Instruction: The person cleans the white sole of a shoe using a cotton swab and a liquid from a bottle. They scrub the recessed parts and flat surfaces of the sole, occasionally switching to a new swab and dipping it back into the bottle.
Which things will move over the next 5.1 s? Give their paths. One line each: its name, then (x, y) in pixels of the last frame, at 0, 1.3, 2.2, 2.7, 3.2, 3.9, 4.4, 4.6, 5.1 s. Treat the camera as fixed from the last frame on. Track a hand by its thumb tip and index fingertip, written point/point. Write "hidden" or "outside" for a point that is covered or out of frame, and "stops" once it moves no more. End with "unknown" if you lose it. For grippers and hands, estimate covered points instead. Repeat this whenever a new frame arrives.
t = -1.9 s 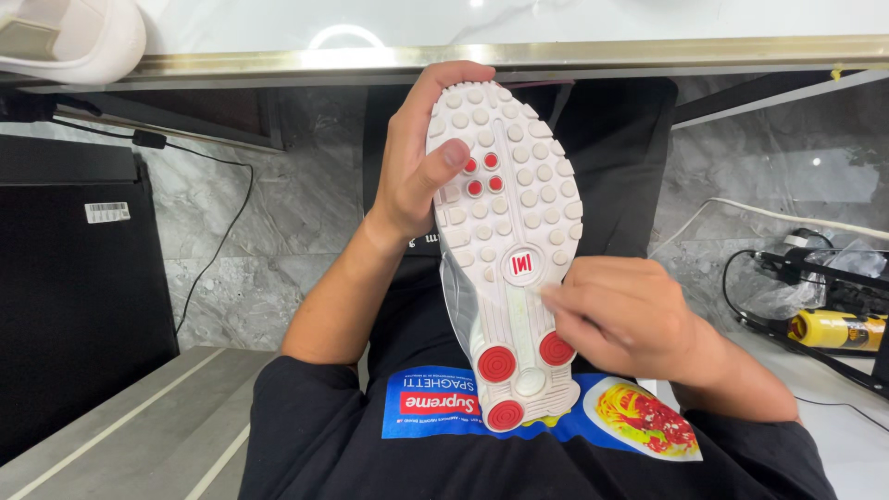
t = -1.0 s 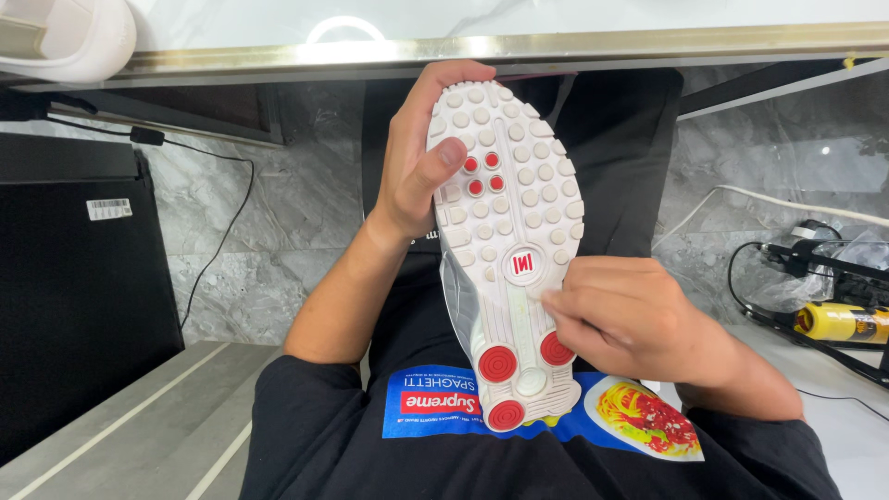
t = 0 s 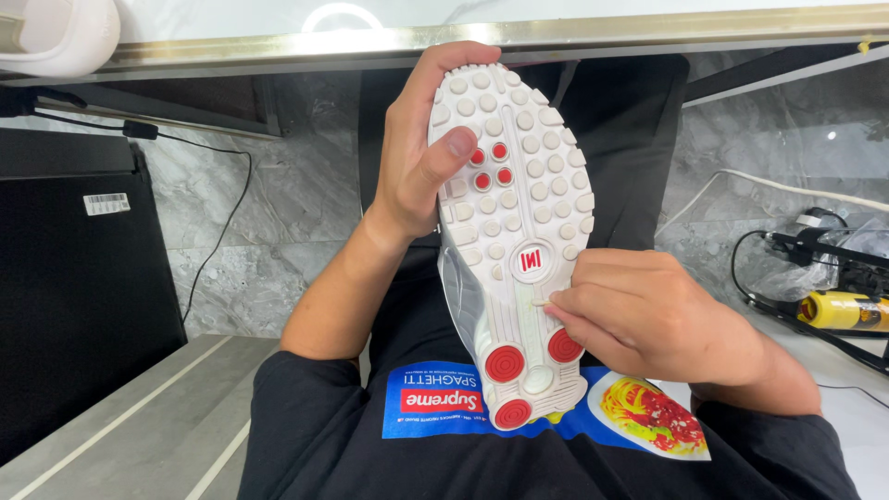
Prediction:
wooden cotton swab: (547, 303) (546, 294) (552, 330) (553, 315) (555, 330) (561, 331) (578, 276) (640, 239) (631, 232)
left hand: (465, 144)/(486, 68) (455, 138)/(485, 68) (460, 141)/(485, 76) (465, 143)/(488, 72) (457, 140)/(482, 77) (460, 140)/(484, 78) (456, 145)/(488, 76) (450, 140)/(489, 61) (441, 143)/(492, 51)
right hand: (556, 314)/(562, 304) (548, 303)/(565, 306) (550, 331)/(567, 327) (557, 326)/(563, 321) (564, 338)/(565, 325) (564, 334)/(576, 325) (582, 280)/(593, 277) (618, 234)/(621, 229) (603, 230)/(614, 216)

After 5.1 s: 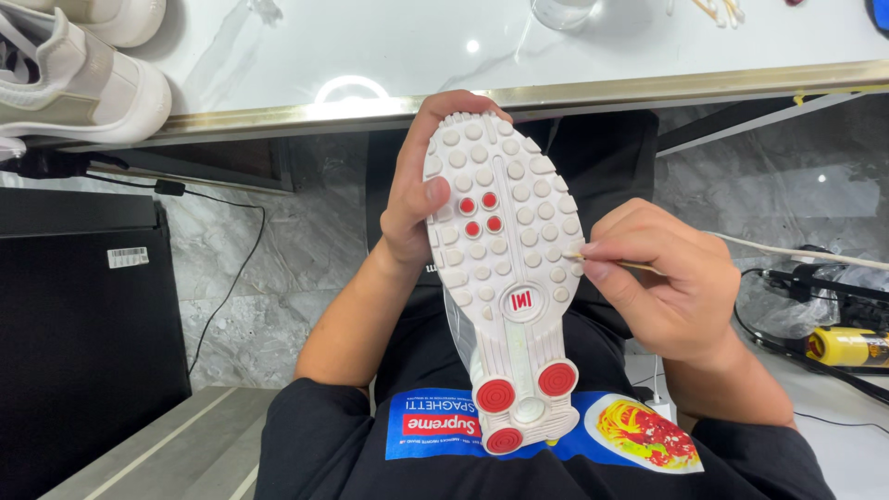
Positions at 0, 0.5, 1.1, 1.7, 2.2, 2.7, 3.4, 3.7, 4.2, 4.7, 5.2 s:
white sneaker with red sole circles: (508, 282) (509, 287) (513, 289) (515, 288) (512, 293) (503, 299) (500, 307) (500, 307) (497, 302) (499, 307) (499, 309)
wooden cotton swab: (611, 261) (568, 271) (561, 265) (562, 261) (556, 255) (545, 278) (538, 236) (542, 239) (535, 232) (543, 221) (564, 214)
left hand: (441, 189)/(483, 113) (442, 205)/(483, 119) (449, 209)/(489, 121) (453, 213)/(490, 124) (449, 204)/(487, 114) (434, 205)/(473, 116) (436, 208)/(477, 123) (437, 210)/(476, 119) (425, 205)/(466, 113) (435, 208)/(475, 118) (428, 214)/(474, 111)
right hand: (587, 260)/(594, 247) (568, 264)/(580, 256) (563, 259)/(573, 262) (561, 253)/(571, 262) (555, 252)/(566, 261) (549, 274)/(559, 285) (540, 236)/(555, 245) (541, 241)/(553, 253) (539, 228)/(550, 243) (536, 218)/(554, 230) (545, 198)/(560, 205)

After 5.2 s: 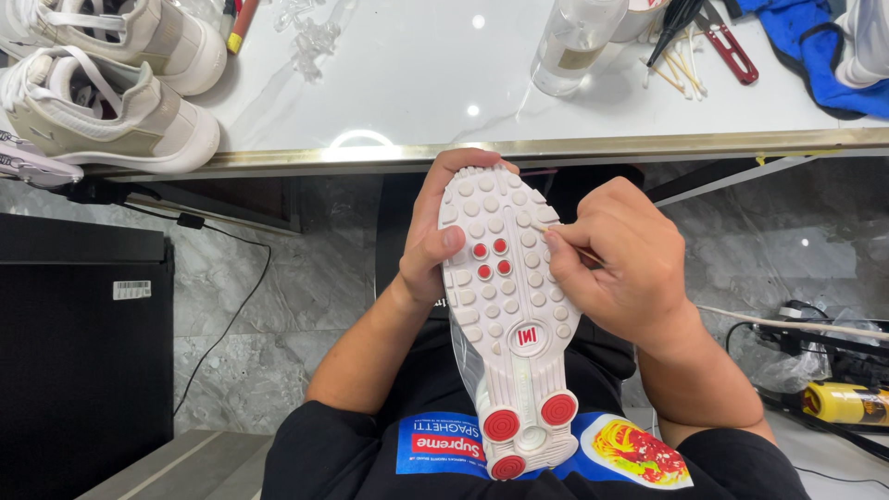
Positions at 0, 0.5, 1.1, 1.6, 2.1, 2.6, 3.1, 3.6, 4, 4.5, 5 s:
wooden cotton swab: (567, 243) (580, 219) (592, 209) (600, 206) (599, 214) (593, 214) (596, 222) (590, 223) (590, 221) stops
right hand: (550, 230)/(563, 235) (556, 213)/(568, 216) (571, 209)/(583, 219) (584, 212)/(597, 222) (577, 213)/(595, 226) (571, 218)/(588, 227) (579, 220)/(594, 230) (565, 222)/(588, 231) (568, 224)/(585, 230) (567, 216)/(579, 224) (566, 215)/(577, 226)

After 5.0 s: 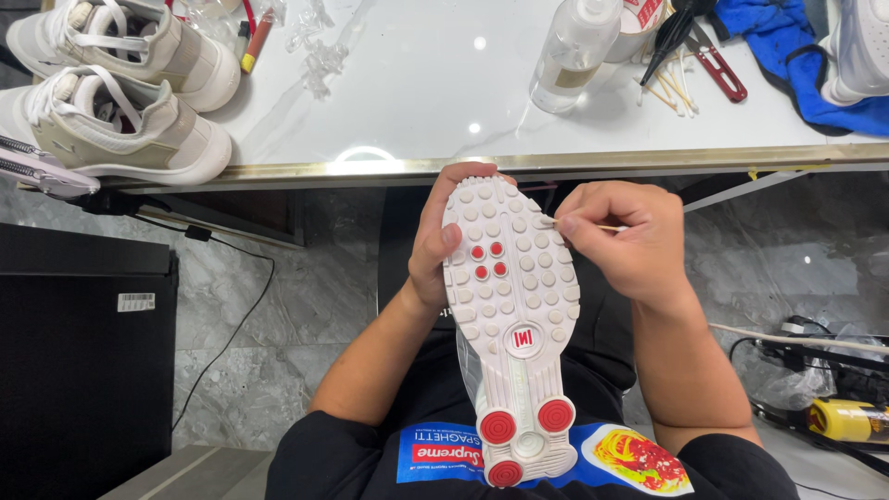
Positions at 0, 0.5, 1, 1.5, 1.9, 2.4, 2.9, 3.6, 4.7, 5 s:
wooden cotton swab: (586, 225) (584, 231) (582, 227) (581, 227) (581, 232) (580, 237) (575, 235) (576, 241) (576, 235) (575, 246)

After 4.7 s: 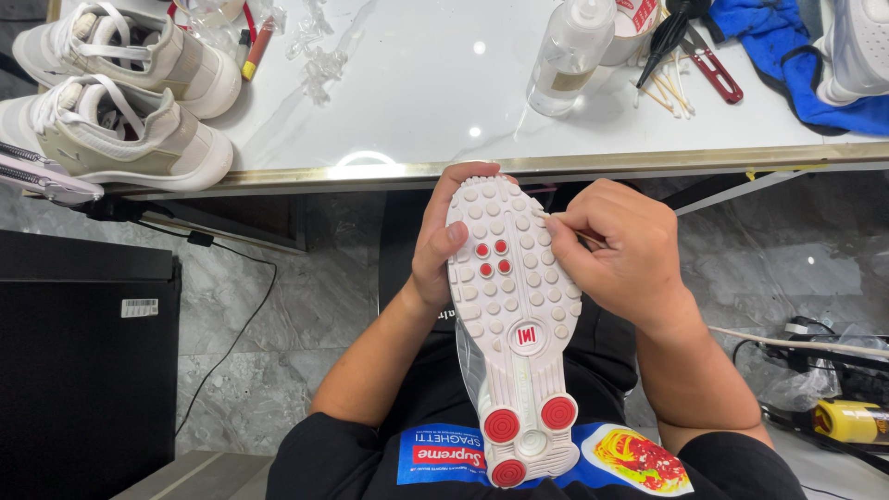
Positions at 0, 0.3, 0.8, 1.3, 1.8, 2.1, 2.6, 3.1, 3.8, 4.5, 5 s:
wooden cotton swab: (575, 233) (575, 244) (575, 233) (569, 248) (566, 253) (568, 253) (571, 241) (567, 254) (564, 280) stops
right hand: (552, 226)/(564, 228) (554, 232)/(562, 233) (553, 228)/(563, 231) (549, 238)/(556, 240) (545, 241)/(557, 246) (545, 244)/(558, 247) (549, 236)/(558, 239) (544, 244)/(556, 248) (549, 271)/(557, 271) (550, 264)/(560, 268) (549, 261)/(562, 266)

